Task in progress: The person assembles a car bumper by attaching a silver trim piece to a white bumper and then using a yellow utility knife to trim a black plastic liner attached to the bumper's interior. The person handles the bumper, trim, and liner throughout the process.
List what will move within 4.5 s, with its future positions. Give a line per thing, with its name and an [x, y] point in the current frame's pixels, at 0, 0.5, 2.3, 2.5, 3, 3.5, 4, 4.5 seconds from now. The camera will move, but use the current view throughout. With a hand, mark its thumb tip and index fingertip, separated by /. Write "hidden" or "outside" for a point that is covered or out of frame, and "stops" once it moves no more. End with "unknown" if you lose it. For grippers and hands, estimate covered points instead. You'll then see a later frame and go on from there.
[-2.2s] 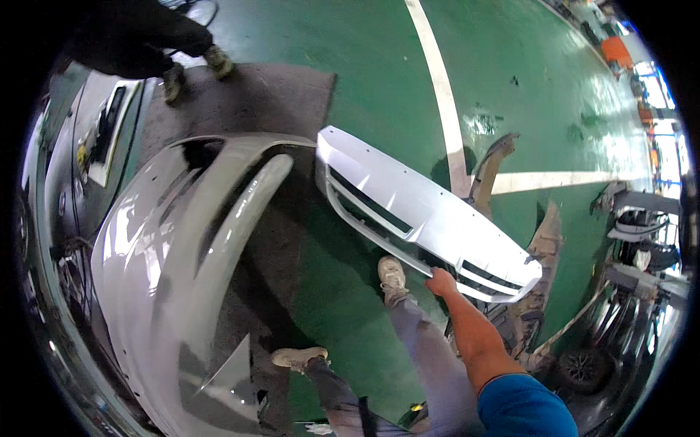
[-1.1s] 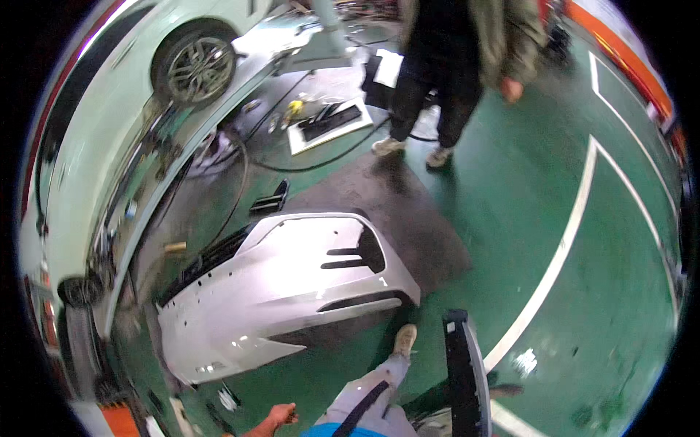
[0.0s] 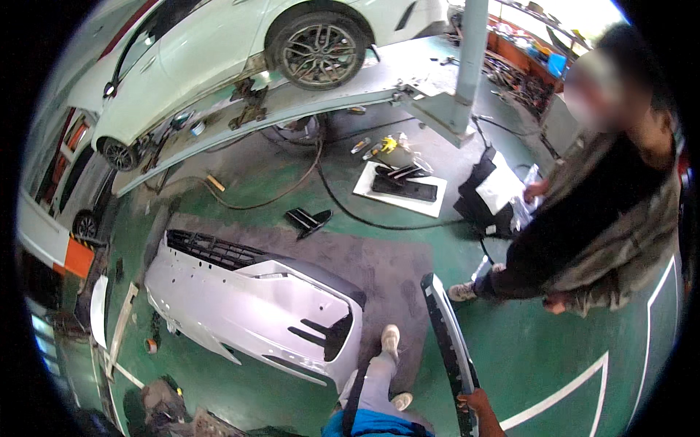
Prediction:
silver bumper trim piece: [457, 366] [452, 272] [300, 137] [261, 132] [197, 140] [173, 157] [197, 188] [197, 201]
left hand: [310, 432]/[311, 436] [312, 293]/[316, 295] [285, 285]/[289, 284] [280, 265]/[283, 269] [222, 145]/[217, 152] [209, 164]/[200, 178] [203, 191]/[201, 195] [204, 201]/[205, 207]
right hand: [460, 398]/[463, 397] [470, 309]/[473, 307] [309, 135]/[310, 133] [272, 128]/[272, 128] [209, 135]/[208, 137] [168, 156]/[164, 156] [184, 182]/[182, 186] [182, 197]/[185, 205]

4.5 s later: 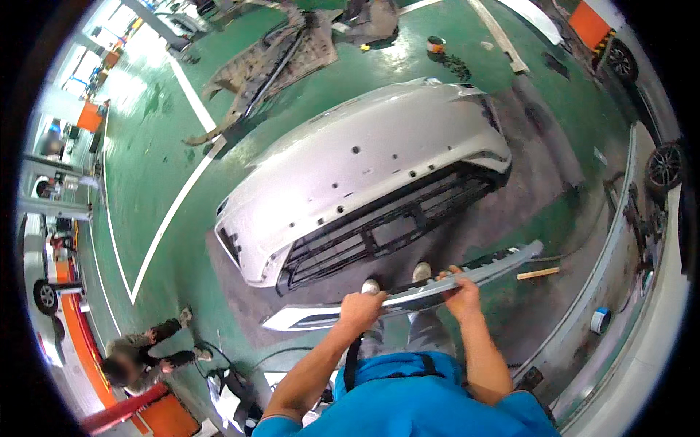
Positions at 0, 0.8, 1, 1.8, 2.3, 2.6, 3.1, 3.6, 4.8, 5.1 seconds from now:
silver bumper trim piece: [410, 297] [424, 239] [414, 240] [401, 229] [399, 231] [399, 236] [404, 233] [403, 237] [388, 231] [392, 230]
left hand: [384, 308]/[380, 300] [350, 277]/[346, 268] [347, 275]/[342, 267] [328, 268]/[324, 266] [329, 271]/[325, 268] [327, 271]/[324, 265] [332, 271]/[330, 261] [337, 275]/[336, 261] [337, 262]/[338, 247] [333, 263]/[335, 249]
right hand: [459, 278]/[452, 268] [409, 242]/[407, 234] [403, 241]/[404, 232] [379, 230]/[382, 228] [374, 236]/[378, 232] [374, 239]/[378, 233] [379, 236]/[382, 230] [383, 238]/[389, 229] [388, 226]/[391, 223] [393, 226]/[392, 226]

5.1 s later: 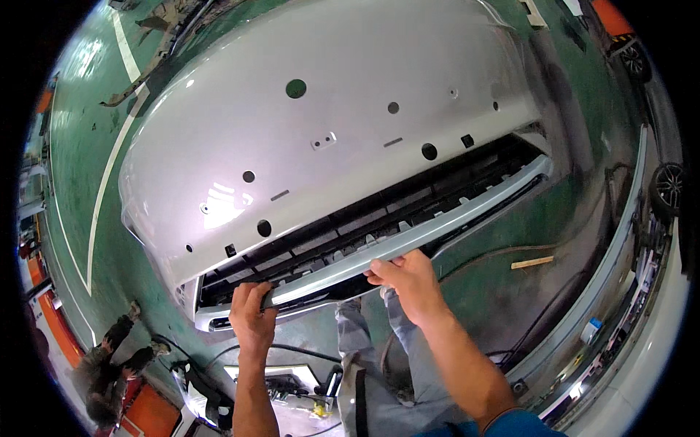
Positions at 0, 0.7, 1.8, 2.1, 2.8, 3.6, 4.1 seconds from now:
silver bumper trim piece: [372, 258] [394, 242] [400, 250] [391, 250] [387, 260] [405, 264] [402, 273]
left hand: [269, 308]/[267, 288] [261, 308]/[260, 290] [264, 317]/[264, 295] [267, 312]/[265, 291] [338, 310]/[311, 276] [387, 292]/[370, 271] [386, 299]/[363, 273]
right hand: [376, 261]/[372, 253] [428, 235]/[421, 219] [432, 248]/[423, 227] [437, 239]/[427, 219] [444, 250]/[433, 221] [441, 260]/[428, 225] [424, 272]/[399, 243]

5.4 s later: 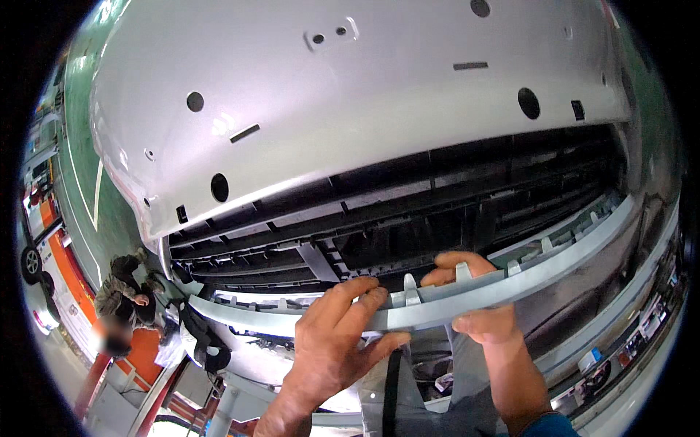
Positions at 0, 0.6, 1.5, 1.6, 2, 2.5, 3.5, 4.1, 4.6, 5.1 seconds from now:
silver bumper trim piece: [427, 311] [423, 306] [417, 288] [414, 287] [414, 285] [414, 285] [421, 280] [419, 329] [417, 344] [412, 347]
left hand: [402, 335]/[383, 296] [374, 332]/[349, 302] [364, 319]/[345, 287] [362, 315]/[344, 284] [364, 313]/[343, 284] [359, 313]/[342, 284] [364, 316]/[341, 285] [384, 354]/[387, 328] [392, 356]/[393, 336] [394, 365]/[396, 348]
right hand: [458, 323]/[440, 256] [458, 321]/[441, 246] [461, 302]/[454, 221] [464, 298]/[456, 216] [468, 296]/[458, 216] [462, 295]/[458, 216] [466, 295]/[458, 214] [455, 349]/[457, 279] [449, 371]/[453, 318] [451, 376]/[450, 328]

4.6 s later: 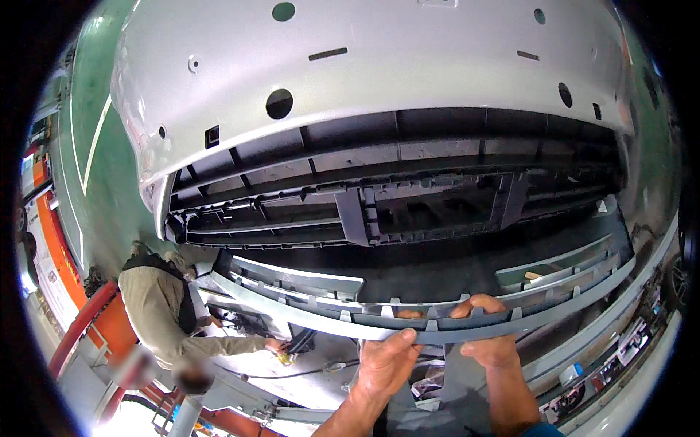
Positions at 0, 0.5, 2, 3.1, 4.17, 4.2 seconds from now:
silver bumper trim piece: [435, 322] [424, 329] [411, 341] [412, 297] [423, 228] [423, 226]
left hand: [410, 333]/[411, 313] [407, 347]/[408, 329] [366, 363]/[361, 341] [383, 325]/[371, 270] [369, 243]/[353, 205] [369, 241]/[354, 203]
right hand: [464, 354]/[472, 297] [463, 361]/[462, 311] [460, 365]/[459, 319] [535, 276]/[511, 236] [510, 231]/[489, 187] [511, 230]/[490, 185]

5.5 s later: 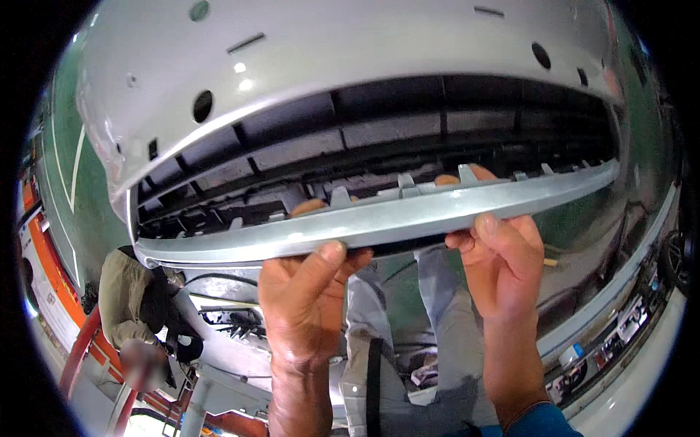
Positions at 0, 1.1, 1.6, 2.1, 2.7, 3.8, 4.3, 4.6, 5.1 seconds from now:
silver bumper trim piece: [394, 217] [399, 211] [402, 214] [410, 214] [422, 210] [432, 211] [426, 211] [416, 213] [405, 212]
left hand: [332, 245]/[318, 205] [336, 237]/[326, 204] [336, 240]/[325, 207] [328, 244]/[314, 206] [356, 229]/[363, 196] [363, 234]/[362, 195] [363, 235]/[362, 195] [367, 238]/[365, 196] [380, 236]/[375, 193]
right hand: [491, 217]/[469, 170] [486, 216]/[465, 170] [484, 220]/[466, 174] [483, 221]/[461, 182] [483, 222]/[461, 186] [480, 226]/[468, 203] [474, 234]/[452, 195] [479, 228]/[457, 182] [488, 240]/[476, 207]

